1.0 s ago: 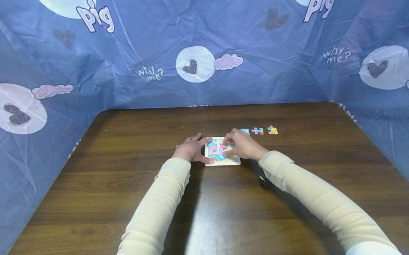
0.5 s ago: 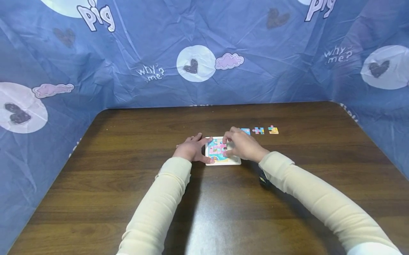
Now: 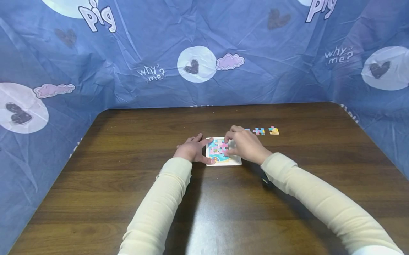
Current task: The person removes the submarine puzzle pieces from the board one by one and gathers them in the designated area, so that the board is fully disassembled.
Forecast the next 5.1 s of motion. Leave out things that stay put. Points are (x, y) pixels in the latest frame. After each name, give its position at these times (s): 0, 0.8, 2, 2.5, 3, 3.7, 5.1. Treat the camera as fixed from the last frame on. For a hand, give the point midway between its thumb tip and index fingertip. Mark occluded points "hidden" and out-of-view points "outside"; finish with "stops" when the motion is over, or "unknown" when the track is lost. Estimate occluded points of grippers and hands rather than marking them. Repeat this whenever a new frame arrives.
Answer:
pink center puzzle piece: (224, 147) (247, 137) (263, 143) (264, 143) hidden hidden (265, 143)
right hand: (222, 148) (246, 137) (260, 143) (261, 143) (251, 141) (228, 150) (222, 159)

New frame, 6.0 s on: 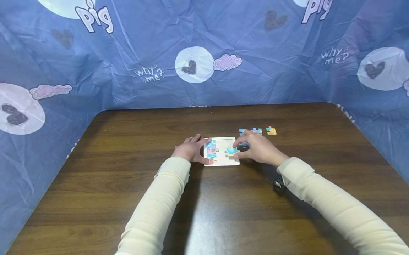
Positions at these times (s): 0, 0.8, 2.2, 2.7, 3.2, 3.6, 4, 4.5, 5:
teal puzzle piece with yellow edge: (231, 152) (258, 143) (277, 143) stops
right hand: (230, 152) (255, 142) (273, 142) (272, 140) (259, 136) (246, 137) (233, 140) (218, 142) (212, 145)

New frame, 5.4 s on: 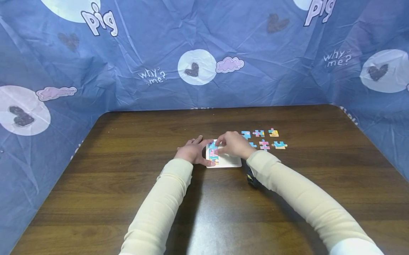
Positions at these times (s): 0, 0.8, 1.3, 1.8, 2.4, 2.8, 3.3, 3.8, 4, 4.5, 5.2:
light blue corner puzzle piece: (213, 146) (214, 146) (217, 147) (219, 148) (224, 147) (234, 145) (248, 147) (252, 154) (252, 157) stops
right hand: (213, 148) (214, 149) (219, 148) (219, 148) (224, 147) (234, 144) (246, 147) (250, 154) (250, 156) (249, 157) (240, 149)

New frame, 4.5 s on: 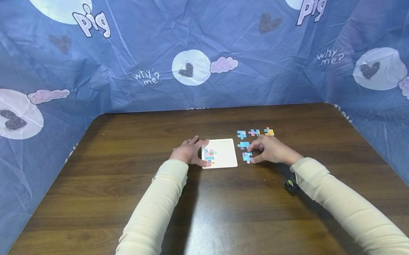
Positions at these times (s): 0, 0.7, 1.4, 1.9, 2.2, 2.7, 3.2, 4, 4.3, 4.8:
pale pink and blue puzzle piece: (210, 152) (210, 152) (210, 152) (210, 152) (210, 152) (210, 152) (212, 150) (217, 151) (218, 151) (222, 150)
right hand: (245, 156) (236, 149) (219, 149) (211, 151) (209, 152) (210, 151) (214, 148) (219, 152) (218, 152) (222, 150)

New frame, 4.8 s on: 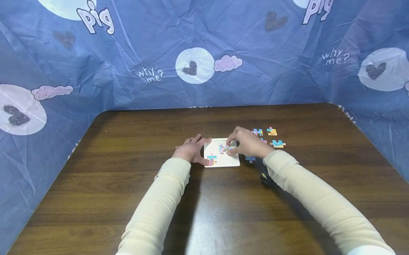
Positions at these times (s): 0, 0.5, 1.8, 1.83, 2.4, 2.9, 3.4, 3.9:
pale pink and blue puzzle piece: (224, 149) (235, 146) (266, 154) stops
right hand: (225, 149) (235, 147) (263, 154) (263, 155) (264, 157) (260, 153) (243, 150) (227, 152)

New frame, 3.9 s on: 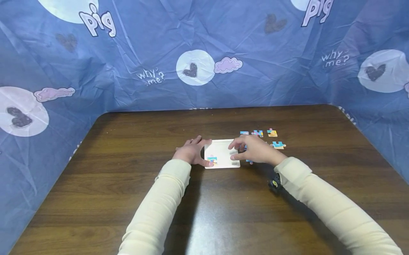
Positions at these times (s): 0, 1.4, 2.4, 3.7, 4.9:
orange and teal corner puzzle piece: (213, 160) (214, 159) (222, 157) (234, 154) (273, 150)
right hand: (227, 153) (213, 159) (221, 157) (233, 154) (270, 150)

